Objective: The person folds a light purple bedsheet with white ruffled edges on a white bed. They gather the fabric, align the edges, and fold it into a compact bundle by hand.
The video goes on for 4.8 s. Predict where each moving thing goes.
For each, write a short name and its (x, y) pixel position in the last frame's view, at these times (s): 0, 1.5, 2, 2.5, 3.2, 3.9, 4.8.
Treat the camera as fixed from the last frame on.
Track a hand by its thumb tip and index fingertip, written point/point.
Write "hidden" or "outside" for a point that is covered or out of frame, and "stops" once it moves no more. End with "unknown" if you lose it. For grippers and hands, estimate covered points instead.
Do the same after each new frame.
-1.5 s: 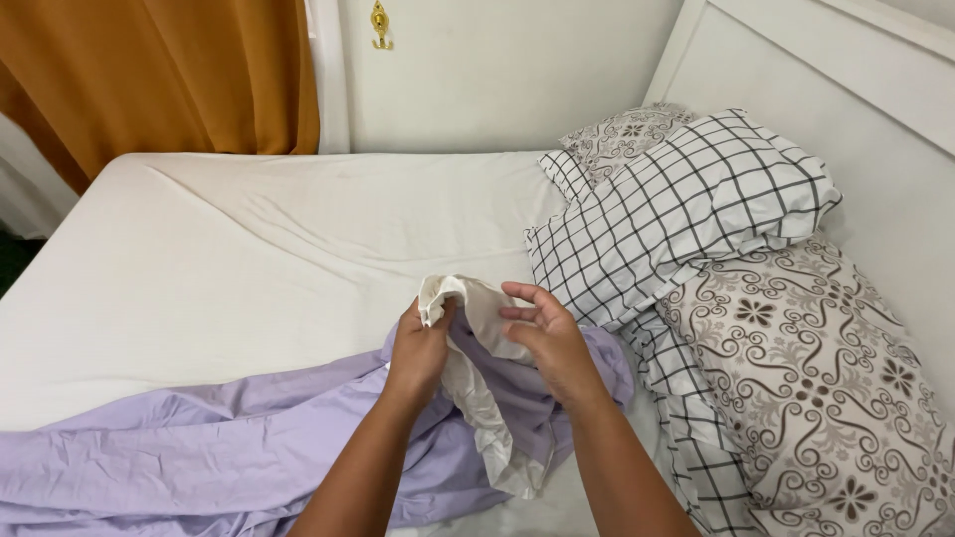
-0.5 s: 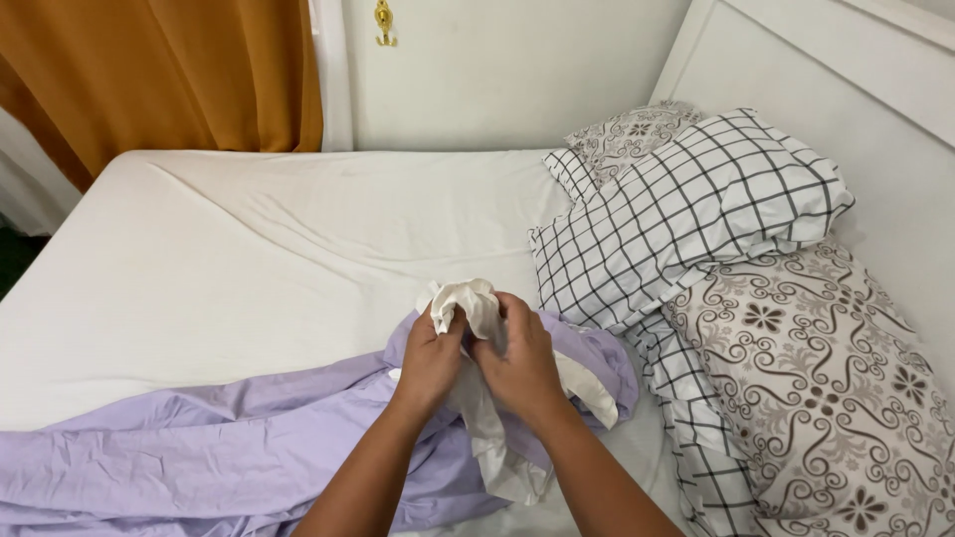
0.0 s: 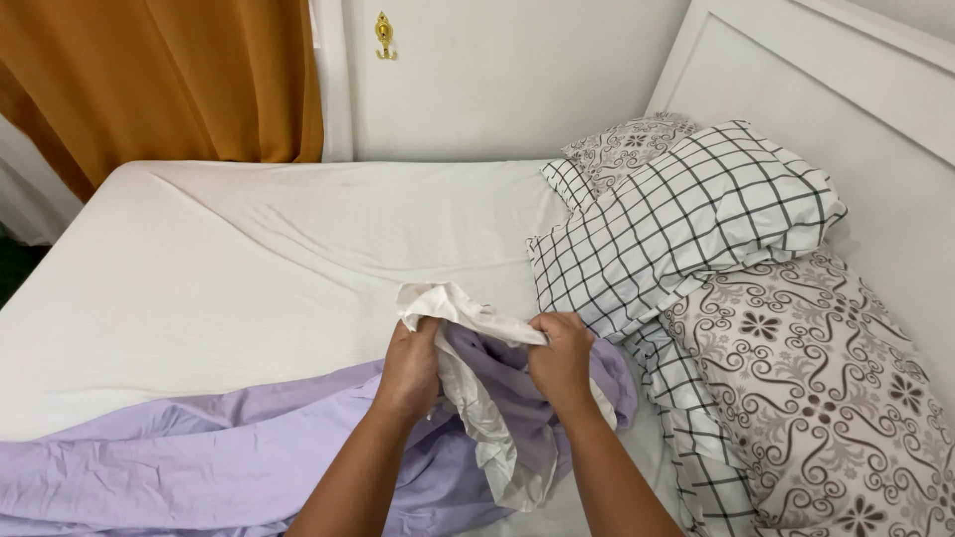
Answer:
light purple bedsheet with white ruffled edges: (440, 433) (450, 419) (455, 428) (459, 429) (440, 412) (437, 415) (438, 428)
left hand: (434, 304)/(446, 296) (426, 323)/(428, 278) (485, 373)/(475, 350) (470, 358)/(470, 340) (408, 306)/(406, 293) (421, 320)/(423, 313) (426, 298)/(422, 293)
right hand: (530, 335)/(529, 324) (496, 326)/(489, 320) (489, 332)/(484, 323) (481, 369)/(477, 347) (505, 335)/(499, 316) (482, 364)/(468, 348) (501, 319)/(490, 317)

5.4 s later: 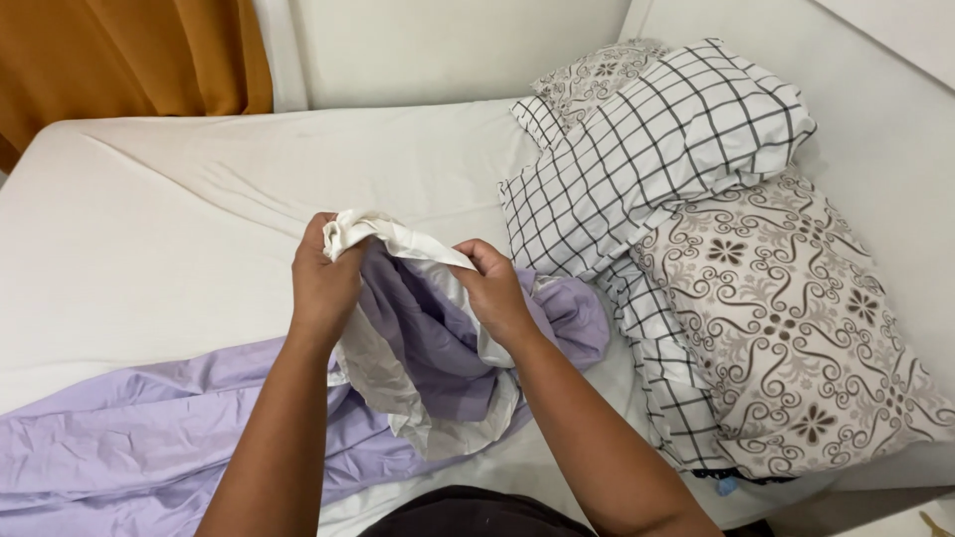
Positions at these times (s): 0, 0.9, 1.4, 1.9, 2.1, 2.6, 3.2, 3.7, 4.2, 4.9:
light purple bedsheet with white ruffled edges: (406, 365) (403, 368) (397, 369) (352, 386) (328, 397) (310, 430) (135, 461) (49, 461) (119, 467) (84, 472)
left hand: (366, 234)/(361, 227) (383, 259)/(388, 239) (381, 287)/(402, 261) (346, 338)/(378, 313) (323, 294)/(361, 269) (254, 264)/(277, 231) (130, 266)/(134, 238) (21, 278)/(26, 249) (132, 312)/(142, 293) (166, 390)/(189, 364)
right hand: (449, 264)/(445, 260) (415, 335)/(415, 275) (437, 305)/(444, 264) (437, 322)/(429, 302) (532, 282)/(519, 269) (531, 301)/(530, 286) (368, 368)/(372, 355) (294, 385)/(303, 368) (329, 393)/(337, 381) (180, 394)/(181, 358)

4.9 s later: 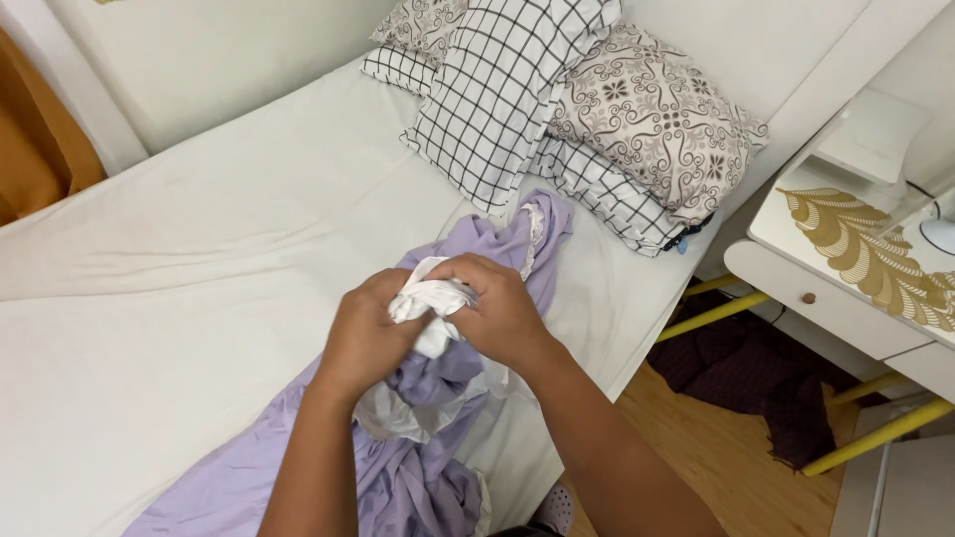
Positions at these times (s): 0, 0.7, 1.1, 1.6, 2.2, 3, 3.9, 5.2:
light purple bedsheet with white ruffled edges: (418, 395) (421, 368) (405, 374) (428, 392) (430, 384) (410, 363) (445, 370) (485, 366)
left hand: (429, 311)/(427, 289) (377, 295)/(376, 266) (358, 288)/(357, 285) (408, 361)/(419, 345) (356, 362)/(363, 348) (317, 261)/(298, 249) (395, 245)/(391, 280) (461, 278)/(455, 261)
right hand: (446, 303)/(432, 278) (499, 255)/(498, 233) (432, 371)/(419, 353) (453, 379)/(435, 364) (470, 328)/(451, 323) (500, 260)/(488, 253) (516, 221)/(503, 215) (487, 310)/(482, 283)

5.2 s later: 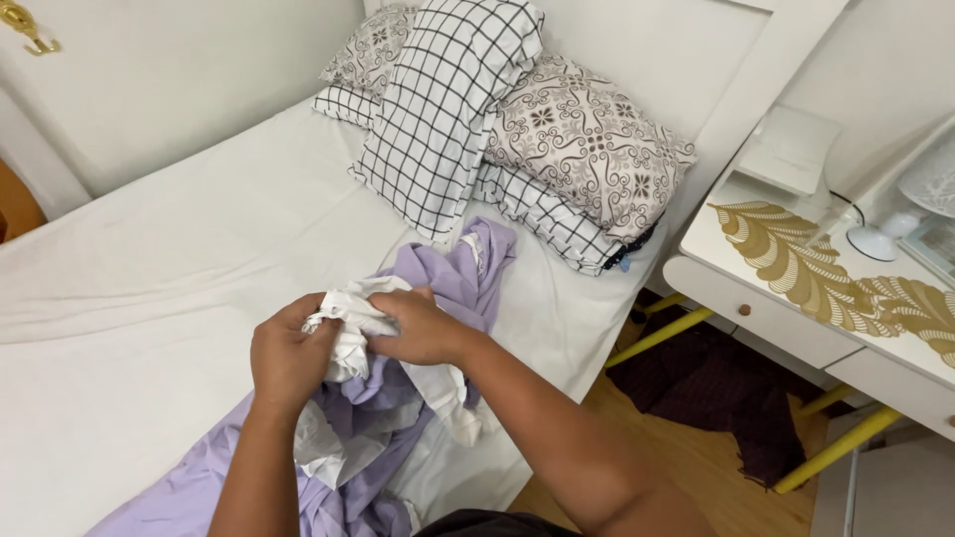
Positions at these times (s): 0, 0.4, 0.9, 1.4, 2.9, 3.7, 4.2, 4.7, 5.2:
light purple bedsheet with white ruffled edges: (366, 403) (342, 403) (338, 399) (350, 414) (361, 410) (372, 413) (373, 413) (372, 413) (350, 409)
left hand: (336, 316)/(333, 299) (234, 310)/(228, 309) (227, 314)/(222, 317) (352, 328)/(315, 289) (347, 372)/(352, 347) (361, 399)/(371, 377) (342, 362)/(346, 342) (344, 361)/(349, 338) (325, 339)/(317, 318)
right hand: (368, 346)/(367, 319) (410, 258)/(403, 247) (416, 259)/(423, 261) (383, 288)/(384, 278) (409, 295)/(397, 272) (383, 355)/(370, 323) (393, 312)/(381, 290) (386, 340)/(370, 302) (457, 259)/(456, 251)

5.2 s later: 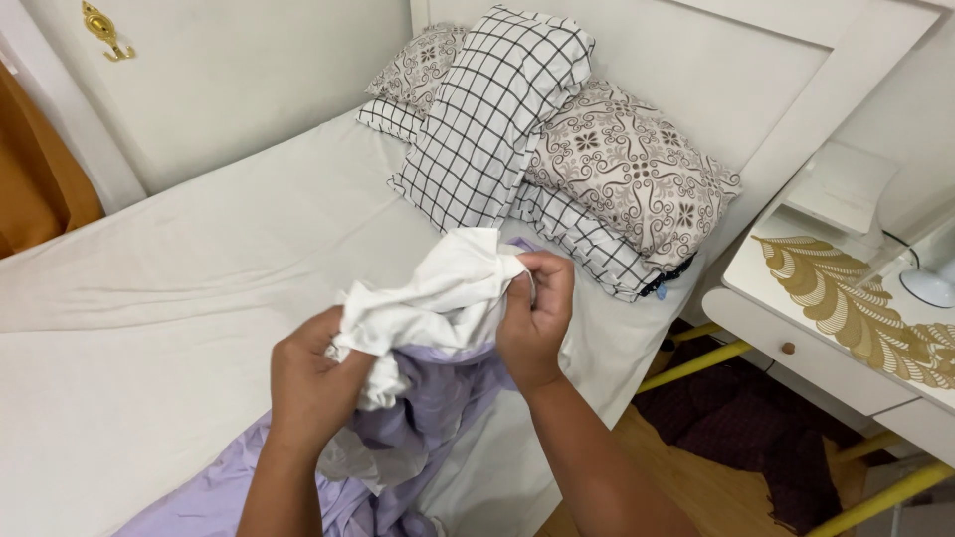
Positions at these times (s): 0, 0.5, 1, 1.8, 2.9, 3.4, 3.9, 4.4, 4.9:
light purple bedsheet with white ruffled edges: (406, 410) (396, 410) (404, 432) (409, 420) (382, 394) (387, 401) (390, 408) (397, 393) (405, 421)
left hand: (387, 340)/(379, 319) (339, 324)/(331, 299) (440, 370)/(420, 344) (402, 352)/(390, 323) (286, 295)/(261, 277) (344, 327)/(316, 320) (360, 338)/(341, 334) (303, 297)/(281, 283) (432, 356)/(392, 275)
right hand: (516, 273)/(517, 264) (429, 307)/(431, 302) (423, 327)/(421, 318) (464, 342)/(498, 274) (520, 264)/(518, 253) (539, 242)/(550, 231) (519, 267)/(518, 250) (541, 252)/(540, 240) (445, 316)/(439, 292)

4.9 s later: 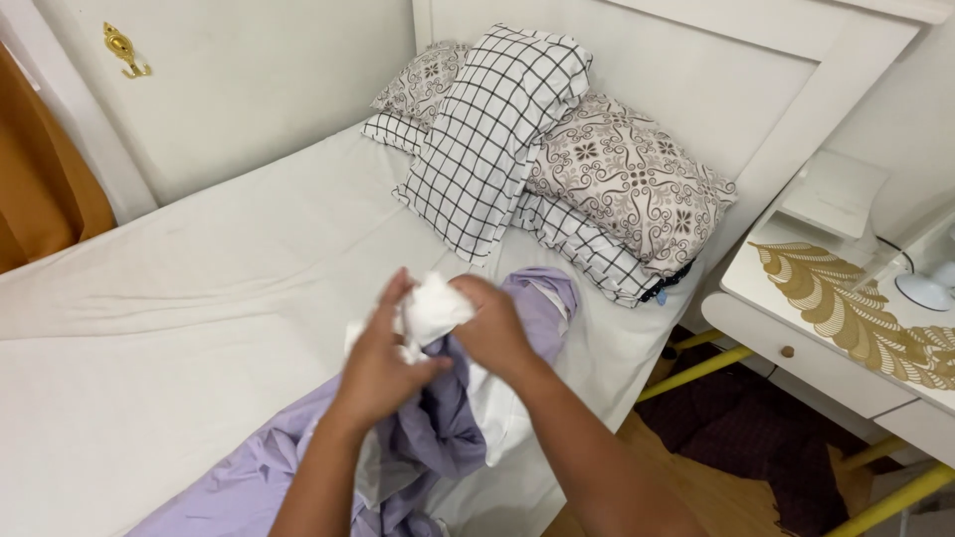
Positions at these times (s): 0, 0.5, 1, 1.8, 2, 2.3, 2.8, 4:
light purple bedsheet with white ruffled edges: (410, 418) (407, 417) (402, 411) (422, 428) (431, 421) (435, 431) (425, 402) (424, 413)
left hand: (436, 354)/(397, 277) (403, 326)/(396, 312) (379, 328)/(371, 317) (465, 381)/(436, 330) (456, 372)/(437, 343) (459, 377)/(446, 352) (410, 301)/(404, 284) (463, 311)/(472, 307)
right hand: (448, 316)/(441, 294) (412, 374)/(427, 285) (509, 274)/(516, 251) (475, 230)/(453, 200) (463, 250)/(448, 222) (458, 280)/(442, 248) (461, 278)/(445, 228) (493, 285)/(484, 295)

